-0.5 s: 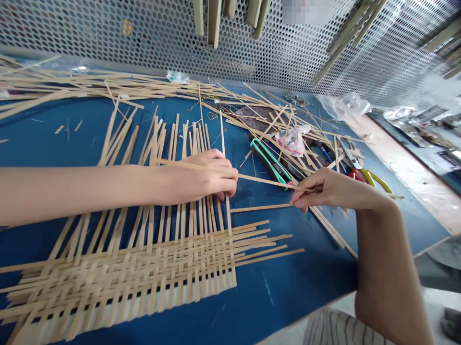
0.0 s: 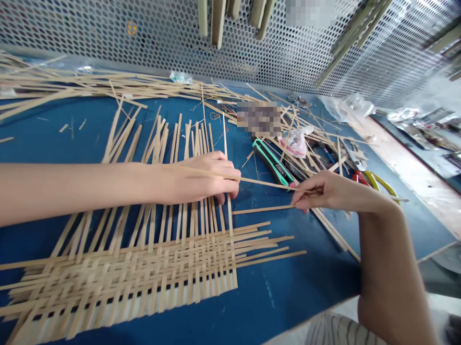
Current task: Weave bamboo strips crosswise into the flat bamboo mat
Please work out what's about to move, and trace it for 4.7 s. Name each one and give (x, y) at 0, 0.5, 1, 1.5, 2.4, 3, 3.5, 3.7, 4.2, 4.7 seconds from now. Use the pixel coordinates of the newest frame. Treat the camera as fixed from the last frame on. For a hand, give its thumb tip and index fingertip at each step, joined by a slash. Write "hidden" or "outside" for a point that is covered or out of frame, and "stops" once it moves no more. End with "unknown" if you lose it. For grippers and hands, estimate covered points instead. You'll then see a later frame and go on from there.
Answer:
thin bamboo strip: (288, 207) (288, 207) (288, 208) (288, 207) (280, 210) (276, 212) stops
thin bamboo strip: (243, 179) (242, 181) (242, 182) (240, 189) (220, 203) (216, 205) stops
left hand: (227, 185)/(229, 202) (228, 189)/(230, 202) (227, 191)/(229, 204) (223, 193)/(228, 201) (224, 192)/(230, 195) (214, 196)/(205, 203) (214, 195)/(207, 208) (213, 194)/(206, 212) (216, 197)/(208, 208) (212, 198)/(206, 212)
right hand: (294, 208)/(294, 210) (293, 208)/(293, 210) (293, 209)/(293, 211) (294, 209)/(297, 212) (276, 212)/(282, 213) (275, 218)/(282, 218) stops

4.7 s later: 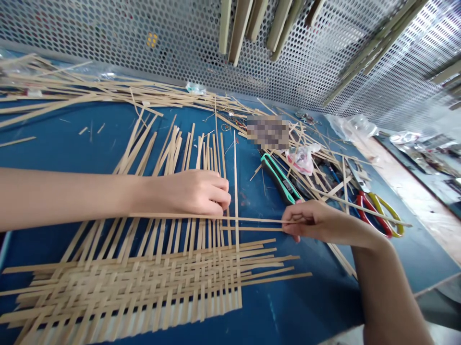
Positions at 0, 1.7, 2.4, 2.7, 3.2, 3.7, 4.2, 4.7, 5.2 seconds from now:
thin bamboo strip: (282, 230) (287, 225) (286, 227) (286, 227) (286, 227) (283, 228) (285, 221) stops
thin bamboo strip: (222, 218) (239, 189) (248, 179) (294, 176) hidden hidden hidden hidden hidden
right hand: (282, 235)/(290, 236) (285, 228)/(285, 228) (282, 200)/(281, 208) (319, 192)/(316, 198) (269, 225)/(271, 216) (270, 230)/(268, 231) (272, 225)/(269, 225) (270, 221)/(270, 223) (269, 221)/(270, 224)

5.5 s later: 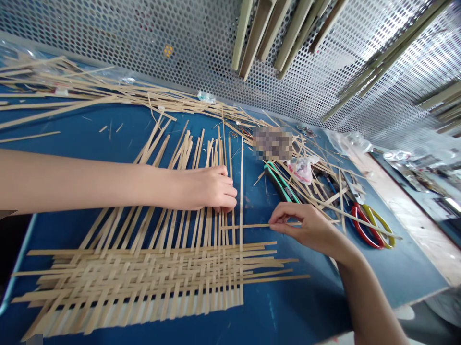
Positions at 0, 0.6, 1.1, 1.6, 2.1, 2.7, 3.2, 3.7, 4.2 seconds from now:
thin bamboo strip: (282, 225) (283, 231) (283, 232) (277, 226) (272, 221) stops
left hand: (218, 195)/(219, 212) (218, 196)/(219, 215) (220, 203)/(218, 214) (218, 200)/(220, 215) (222, 206)/(219, 215) (222, 202)/(215, 215) (221, 204)/(212, 210) (224, 206)/(207, 211) (220, 207)/(204, 216)
right hand: (270, 226)/(270, 228) (274, 234)/(281, 235) (273, 239)/(286, 236) (265, 226)/(270, 230) (261, 220)/(264, 224) (265, 220)/(260, 221) stops

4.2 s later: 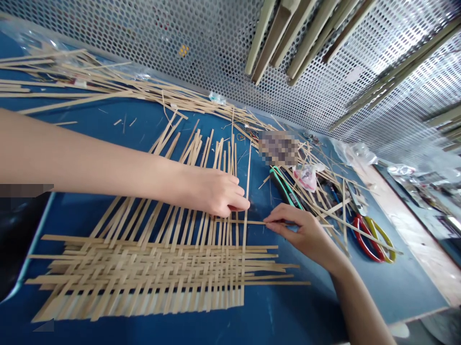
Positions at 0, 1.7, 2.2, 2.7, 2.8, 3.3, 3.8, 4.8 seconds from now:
thin bamboo strip: (274, 223) (273, 227) (270, 226) (264, 227) (263, 226) (257, 225) stops
right hand: (268, 223)/(263, 224) (267, 226)/(263, 229) (262, 226)/(259, 226) (257, 226)/(254, 224) (262, 229)/(259, 221) stops

